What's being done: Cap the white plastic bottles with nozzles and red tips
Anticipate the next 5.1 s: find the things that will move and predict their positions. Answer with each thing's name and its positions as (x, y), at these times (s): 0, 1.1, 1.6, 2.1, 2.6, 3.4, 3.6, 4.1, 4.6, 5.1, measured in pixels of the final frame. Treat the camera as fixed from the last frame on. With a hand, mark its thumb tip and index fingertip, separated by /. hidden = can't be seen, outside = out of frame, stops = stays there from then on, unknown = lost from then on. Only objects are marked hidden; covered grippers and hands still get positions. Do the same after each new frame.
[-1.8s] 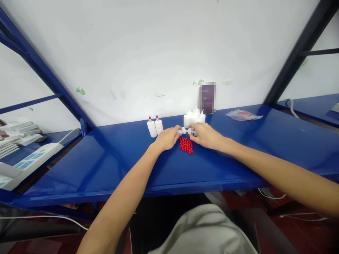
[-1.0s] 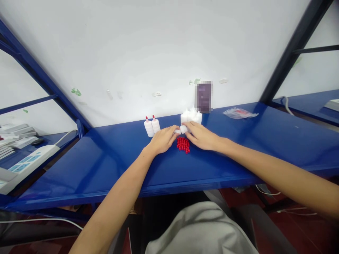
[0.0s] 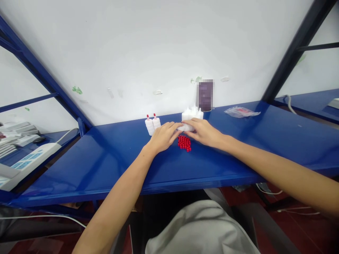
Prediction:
stack of white nozzle caps: (186, 128) (181, 128) (183, 130) (180, 129) (155, 145) (156, 151) (162, 156) (161, 165) stops
left hand: (181, 132)/(183, 126) (168, 121)/(171, 117) (174, 116)/(173, 115) (179, 119)/(181, 115) (160, 142)/(161, 142) (157, 144)/(160, 137) (161, 152)/(168, 151) (163, 159)/(169, 163) (161, 152)/(169, 165) (156, 147)/(167, 164)
right hand: (186, 132)/(181, 124) (180, 133)/(178, 121) (181, 135)/(177, 127) (178, 134)/(174, 122) (154, 162)/(156, 149) (190, 140)/(193, 142) (195, 152)/(193, 150) (194, 154)/(195, 154) (165, 156)/(163, 159) (165, 159)/(168, 164)

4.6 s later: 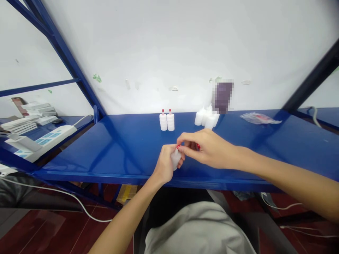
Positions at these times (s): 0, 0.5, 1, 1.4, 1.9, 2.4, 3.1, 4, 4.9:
left hand: (176, 146)/(183, 159) (171, 140)/(180, 158) (179, 146)/(182, 156) (182, 146)/(186, 158) (182, 145)/(186, 159) (182, 144)/(186, 158) (176, 140)/(182, 156) (177, 149)/(176, 165) (167, 138)/(175, 154)
right hand: (182, 150)/(178, 152) (180, 153)/(182, 158) (184, 122)/(189, 128) (185, 122)/(185, 124) (189, 134)/(190, 135) (192, 132)/(193, 134) (181, 136)/(181, 141) (177, 155)/(175, 156) (178, 121)/(177, 120)

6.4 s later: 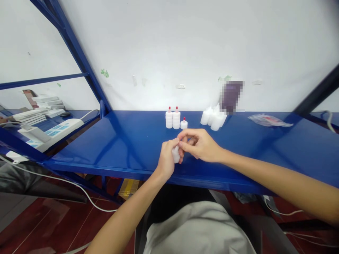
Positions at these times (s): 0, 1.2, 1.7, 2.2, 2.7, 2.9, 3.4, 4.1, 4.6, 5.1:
white nozzle cap with red tip: hidden hidden hidden hidden hidden hidden (188, 110) (184, 117) stops
left hand: (178, 138)/(181, 154) (179, 141)/(184, 151) (181, 142)/(181, 153) (179, 137)/(182, 151) (179, 140)/(184, 152) (182, 145)/(183, 147) (177, 136)/(181, 138) (181, 140)/(186, 145) (182, 140)/(188, 147) (178, 137)/(186, 145)
right hand: (176, 147)/(177, 144) (185, 116)/(185, 117) (201, 129)/(203, 132) (189, 125)/(189, 129) (179, 148)/(179, 151) (179, 150)/(178, 151) (187, 105)/(190, 107) (191, 114)/(190, 114) (201, 132)/(201, 134) (190, 130)/(191, 132)

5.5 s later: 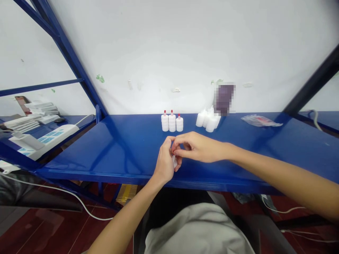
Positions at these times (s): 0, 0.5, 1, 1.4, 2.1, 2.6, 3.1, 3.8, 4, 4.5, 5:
stack of white nozzle caps: hidden hidden hidden hidden (216, 122) (179, 134) (173, 139) (177, 151) (178, 159) (173, 163) (183, 161)
left hand: (170, 137)/(180, 146) (171, 137)/(180, 144) (178, 145)/(185, 154) (184, 148)/(183, 165) (185, 149)/(186, 162) (158, 142)/(160, 154) (175, 141)/(175, 131) (180, 150)/(186, 151) (180, 155)/(184, 158) (180, 150)/(176, 166) (197, 158)/(194, 166)
right hand: (176, 153)/(175, 157) (177, 153)/(179, 159) (180, 105)/(181, 107) (178, 111)/(180, 111) (213, 118)/(218, 123) (180, 124)/(186, 133) (203, 137)/(199, 137) (185, 140)/(183, 142) (181, 151)/(180, 152) (176, 159)/(176, 157) (172, 133)/(170, 133)

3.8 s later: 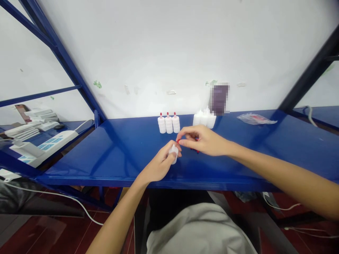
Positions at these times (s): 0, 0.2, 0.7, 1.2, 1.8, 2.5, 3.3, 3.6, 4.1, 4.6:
stack of white nozzle caps: (173, 153) (174, 161) (169, 165) (179, 162) (175, 168) (178, 162) (166, 158) (165, 156) (163, 154) (165, 158)
left hand: (176, 151)/(182, 153) (176, 156)/(180, 160) (175, 152)/(173, 168) (192, 159)/(190, 167) (189, 173)/(183, 169) (183, 155)/(182, 162) (170, 145)/(170, 159) (172, 151)/(170, 162) (162, 141)/(170, 148) (164, 145)/(167, 156)
right hand: (180, 142)/(178, 144) (176, 152)/(175, 154) (172, 161)/(171, 159) (169, 135)/(167, 135) (170, 133)/(165, 131) (192, 137)/(193, 139) (170, 153)/(169, 153) (174, 158)/(172, 158) (167, 124)/(168, 125) (170, 124)/(170, 126)

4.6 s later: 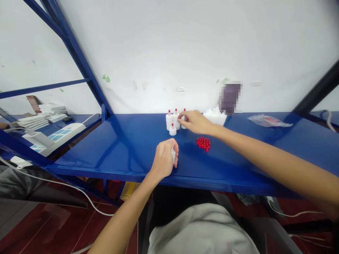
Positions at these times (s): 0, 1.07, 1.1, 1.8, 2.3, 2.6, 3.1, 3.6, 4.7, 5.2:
stack of white nozzle caps: (173, 155) (172, 152) (173, 152) (171, 152) (170, 151) (174, 155) hidden hidden (169, 147) hidden
white nozzle cap with red tip: hidden hidden hidden hidden (176, 116) (172, 125) stops
white nozzle cap with red tip: hidden hidden hidden hidden hidden hidden hidden hidden (178, 115) (172, 122)
left hand: (173, 142)/(176, 153) (173, 137)/(176, 153) (174, 137)/(176, 153) (179, 143)/(176, 160) (169, 137)/(176, 149) (174, 140)/(177, 154) (178, 141)/(182, 151) (177, 137)/(175, 153) (169, 135)/(174, 138) (175, 138)/(180, 144)
right hand: (179, 121)/(178, 123) (184, 133)/(182, 134) (181, 136)/(179, 137) (178, 150)/(175, 151) (176, 112)/(178, 112) (174, 121)/(172, 120) (202, 134)/(202, 136) (201, 132)/(201, 133) (178, 113)/(176, 112) (174, 116)/(173, 116)

